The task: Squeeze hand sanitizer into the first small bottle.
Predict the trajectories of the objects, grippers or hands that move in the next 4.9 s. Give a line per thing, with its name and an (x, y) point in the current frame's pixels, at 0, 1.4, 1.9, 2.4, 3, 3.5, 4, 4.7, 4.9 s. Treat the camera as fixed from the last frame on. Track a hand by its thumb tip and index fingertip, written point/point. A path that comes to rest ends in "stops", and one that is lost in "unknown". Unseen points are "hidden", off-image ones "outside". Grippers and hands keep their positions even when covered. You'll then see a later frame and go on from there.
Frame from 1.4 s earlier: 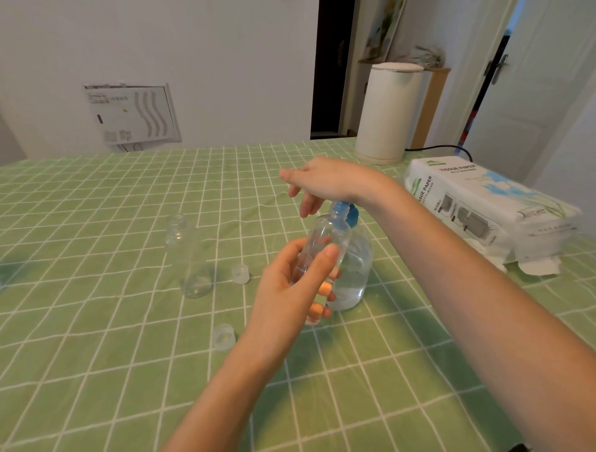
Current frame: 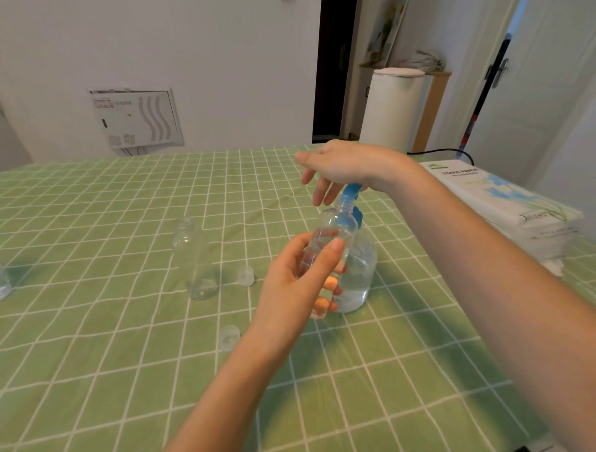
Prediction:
left hand: (347, 245)/(351, 234) (346, 246)/(352, 234) (346, 253)/(350, 243) (346, 251)/(350, 242) (347, 253)/(350, 243) (347, 249)/(350, 239) (348, 254)/(351, 248) (344, 249)/(348, 240) (347, 255)/(349, 245)
right hand: (295, 153)/(301, 185) (291, 157)/(302, 191) (293, 163)/(302, 201) (291, 166)/(302, 199) (294, 163)/(301, 200) (291, 158)/(300, 191) (290, 168)/(300, 204) (291, 157)/(301, 192) (292, 167)/(301, 203)

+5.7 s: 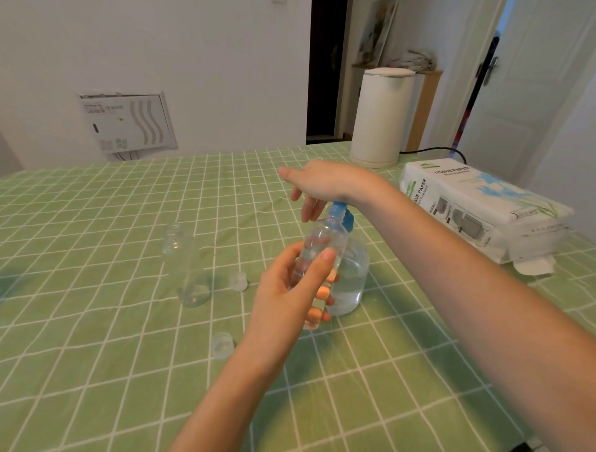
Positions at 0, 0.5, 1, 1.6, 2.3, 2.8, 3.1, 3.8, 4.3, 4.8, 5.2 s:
left hand: (336, 257)/(342, 248) (342, 247)/(341, 241) (338, 259)/(342, 252) (346, 247)/(344, 244) (334, 259)/(339, 247) (337, 260)/(340, 249) (338, 253)/(342, 242) (337, 259)/(342, 249) (335, 252)/(341, 242) (335, 258)/(338, 247) (339, 249)/(340, 242)
right hand: (278, 167)/(292, 201) (275, 159)/(293, 187) (274, 170)/(291, 202) (271, 161)/(290, 189) (270, 166)/(290, 194) (269, 173)/(292, 193) (270, 163)/(291, 184) (271, 173)/(292, 192) stops

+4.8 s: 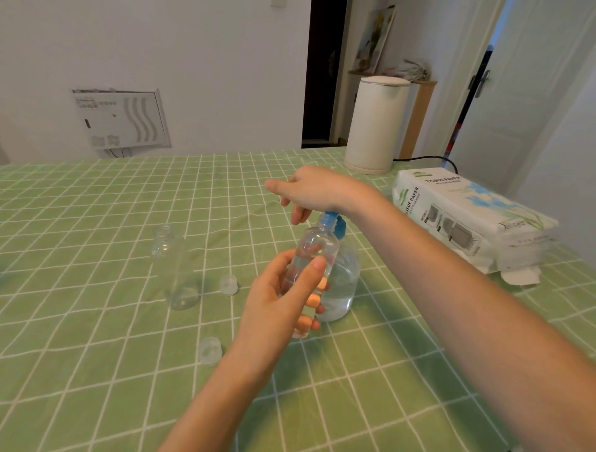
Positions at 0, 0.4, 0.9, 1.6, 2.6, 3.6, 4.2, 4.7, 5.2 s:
right hand: (264, 180)/(284, 199) (262, 172)/(282, 197) (261, 174)/(282, 200) (261, 178)/(284, 204) (265, 172)/(284, 200) (266, 163)/(285, 192) (263, 177)/(284, 203) (264, 168)/(283, 195) (265, 169)/(284, 195)

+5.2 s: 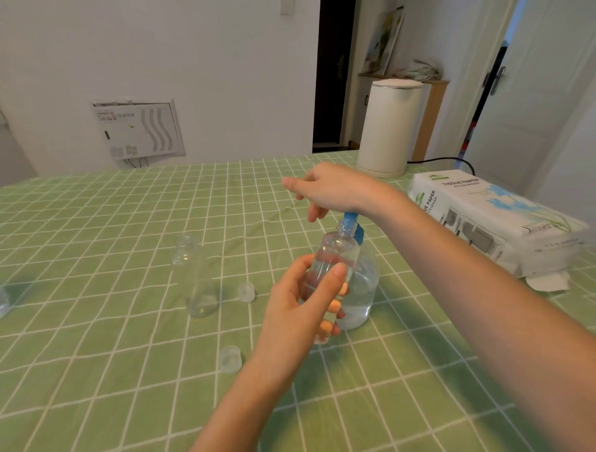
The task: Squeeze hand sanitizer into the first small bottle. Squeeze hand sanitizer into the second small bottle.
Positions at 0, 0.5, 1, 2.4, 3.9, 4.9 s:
small clear plastic bottle: (332, 278) (331, 283) (332, 278) (333, 279) (321, 268) (164, 302)
left hand: (347, 271)/(351, 261) (348, 274)/(349, 263) (346, 269)/(350, 260) (348, 272)/(349, 260) (342, 274)/(326, 241) (187, 291)/(183, 249)
right hand: (281, 177)/(299, 202) (278, 186)/(299, 210) (281, 176)/(299, 201) (282, 175)/(299, 200) (308, 190)/(303, 207) (332, 194)/(308, 226)

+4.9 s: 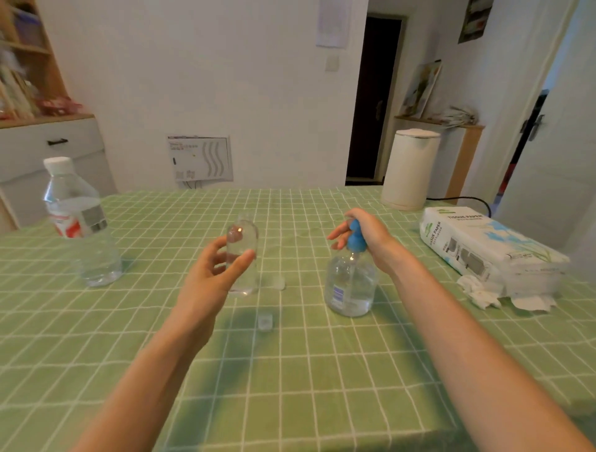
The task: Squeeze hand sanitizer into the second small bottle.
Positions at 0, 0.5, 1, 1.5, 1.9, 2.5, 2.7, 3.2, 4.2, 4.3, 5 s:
small clear plastic bottle: (242, 256) (196, 275) stops
small clear plastic bottle: (245, 264) (245, 264) (245, 264) (245, 264) (243, 262) (270, 257) (316, 276) (336, 265) (333, 257) (334, 257) (333, 264)
left hand: (253, 254)/(249, 235) (207, 271)/(195, 257) (208, 277)/(195, 263) (234, 301)/(220, 300) (258, 266)/(224, 259) (285, 262)/(273, 246) (327, 284)/(321, 268) (347, 273)/(344, 262) (340, 257)/(346, 255) (339, 258)/(345, 255) (340, 264)/(344, 261)
right hand: (347, 214)/(328, 236) (347, 215)/(335, 225) (348, 215)/(334, 227) (347, 215)/(333, 226) (347, 215)/(329, 234) (348, 215)/(330, 231) (348, 215)/(331, 230) (346, 214)/(333, 238) (323, 199)/(329, 225) stops

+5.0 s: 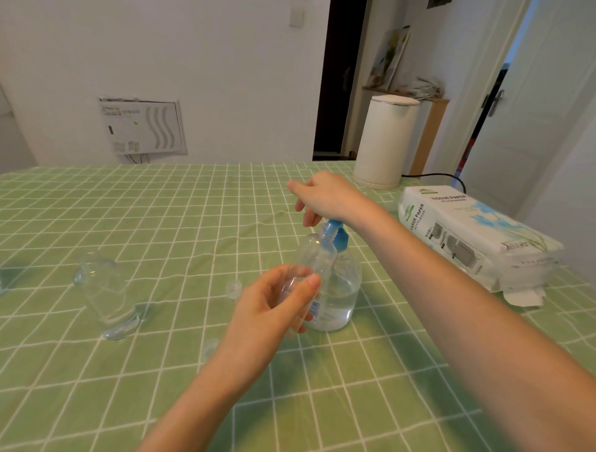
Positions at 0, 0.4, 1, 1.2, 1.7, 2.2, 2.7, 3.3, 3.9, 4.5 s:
right hand: (288, 178)/(295, 209) (291, 182)/(298, 199) (297, 187)/(299, 194) (294, 192)/(298, 199) (294, 197)/(297, 202) (295, 195)/(300, 200) (295, 197)/(298, 200) (293, 203)/(298, 207) (294, 193)/(297, 196) (298, 195)/(300, 202)

